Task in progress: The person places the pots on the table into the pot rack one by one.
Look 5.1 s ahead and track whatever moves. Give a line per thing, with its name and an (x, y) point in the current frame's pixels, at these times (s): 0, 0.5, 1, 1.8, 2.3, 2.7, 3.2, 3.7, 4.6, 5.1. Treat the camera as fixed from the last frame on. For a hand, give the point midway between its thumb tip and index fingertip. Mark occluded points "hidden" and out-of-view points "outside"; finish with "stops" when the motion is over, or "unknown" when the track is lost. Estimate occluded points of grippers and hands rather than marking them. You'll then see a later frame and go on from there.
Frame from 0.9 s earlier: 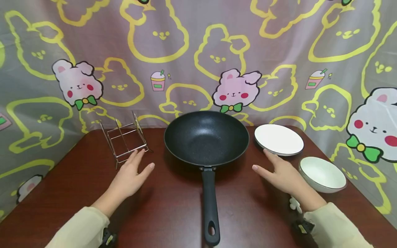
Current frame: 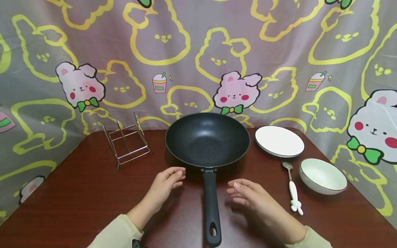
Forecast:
black wok with long handle: (208, 144) (208, 144) (208, 144) (208, 145) (207, 143) (206, 143) (205, 136) (204, 129) (194, 116) (192, 106)
left hand: (183, 172) (198, 176) (208, 176) (214, 177) (214, 174) (215, 173) (213, 170) (211, 166) (206, 159) (200, 157)
right hand: (231, 185) (217, 196) (206, 198) (204, 198) (205, 196) (207, 197) (205, 195) (203, 194) (206, 187) (195, 190)

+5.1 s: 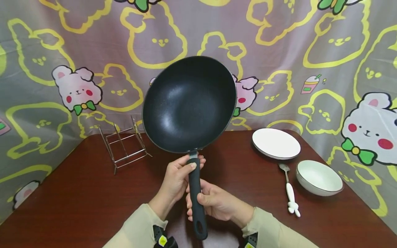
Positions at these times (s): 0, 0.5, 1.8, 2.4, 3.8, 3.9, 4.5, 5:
black wok with long handle: (189, 109) (179, 101) (129, 82) (105, 81) (101, 98) (98, 100) (97, 107) (99, 113)
left hand: (197, 160) (194, 160) (160, 153) (145, 151) (135, 152) (135, 152) (134, 155) (133, 158)
right hand: (192, 192) (185, 194) (157, 187) (145, 186) (134, 185) (134, 185) (135, 187) (134, 189)

